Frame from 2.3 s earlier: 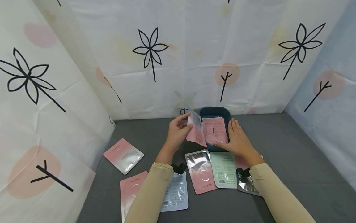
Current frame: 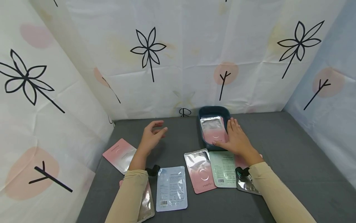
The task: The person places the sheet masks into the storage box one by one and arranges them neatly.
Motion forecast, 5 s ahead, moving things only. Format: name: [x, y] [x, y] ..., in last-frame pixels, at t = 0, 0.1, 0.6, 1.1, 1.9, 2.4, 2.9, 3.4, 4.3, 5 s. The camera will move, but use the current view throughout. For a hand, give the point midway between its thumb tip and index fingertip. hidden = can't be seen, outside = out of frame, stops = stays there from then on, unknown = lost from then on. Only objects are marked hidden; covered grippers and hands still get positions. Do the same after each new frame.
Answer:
pink and silver sheet mask packet: [122, 155] [122, 155] [122, 155] [122, 155] [124, 156] [127, 156] [132, 154] [139, 147] [162, 138] [186, 131]
left hand: [164, 125] [158, 127] [133, 138] [112, 149] [109, 153] [116, 157] [120, 151] [126, 141] [154, 128] [179, 122]

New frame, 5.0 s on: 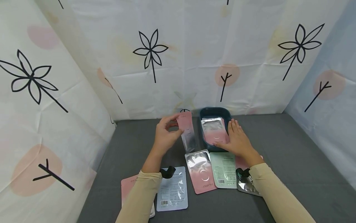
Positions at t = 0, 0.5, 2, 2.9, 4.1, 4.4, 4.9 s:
pink and silver sheet mask packet: [187, 131] [194, 128] [204, 129] [218, 129] stops
left hand: [180, 123] [189, 118] [198, 120] [194, 125] [155, 140] [143, 146] [131, 159]

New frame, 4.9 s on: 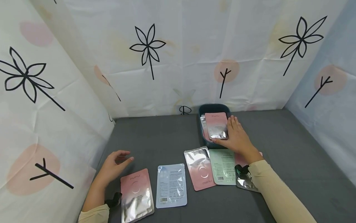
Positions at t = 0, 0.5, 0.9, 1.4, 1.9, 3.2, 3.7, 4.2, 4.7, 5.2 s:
pink and silver sheet mask packet: [137, 195] [137, 195] [137, 195] [139, 197] [140, 198] [142, 195] [142, 196] [141, 183] [140, 175] [143, 165]
left hand: [130, 157] [124, 170] [122, 177] [124, 180] [126, 180] [129, 181] [130, 182] [126, 170] [127, 160] [132, 151]

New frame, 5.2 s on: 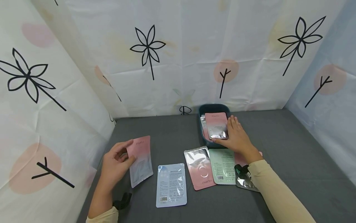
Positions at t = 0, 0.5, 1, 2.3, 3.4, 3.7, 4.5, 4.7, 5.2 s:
pink and silver sheet mask packet: [140, 161] [153, 152] [171, 144] [193, 124] [201, 122] [204, 125] [216, 125] stops
left hand: [132, 150] [146, 141] [165, 133] [188, 112] [196, 110] [199, 114] [197, 119] [194, 122] [178, 134]

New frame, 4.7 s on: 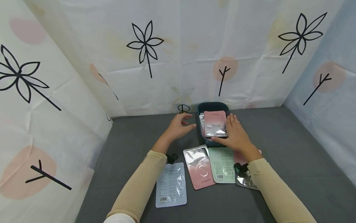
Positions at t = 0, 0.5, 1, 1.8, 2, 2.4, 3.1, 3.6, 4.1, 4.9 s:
left hand: [193, 121] [177, 133] [165, 147] [159, 167] [159, 169] [161, 172] [163, 176] [163, 179] [164, 180] [162, 178]

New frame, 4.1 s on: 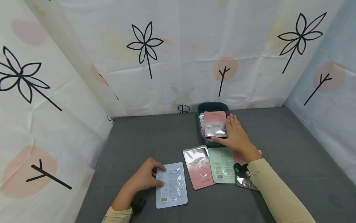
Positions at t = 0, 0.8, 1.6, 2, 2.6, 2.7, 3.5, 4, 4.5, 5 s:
light blue sheet mask packet: [171, 185] [170, 182] [167, 171] [168, 166] [172, 152] [173, 151] [181, 133] [187, 120] [194, 121] [197, 123]
left hand: [163, 180] [162, 177] [159, 164] [160, 158] [165, 145] [166, 143] [174, 124] [181, 111] [188, 112] [192, 115]

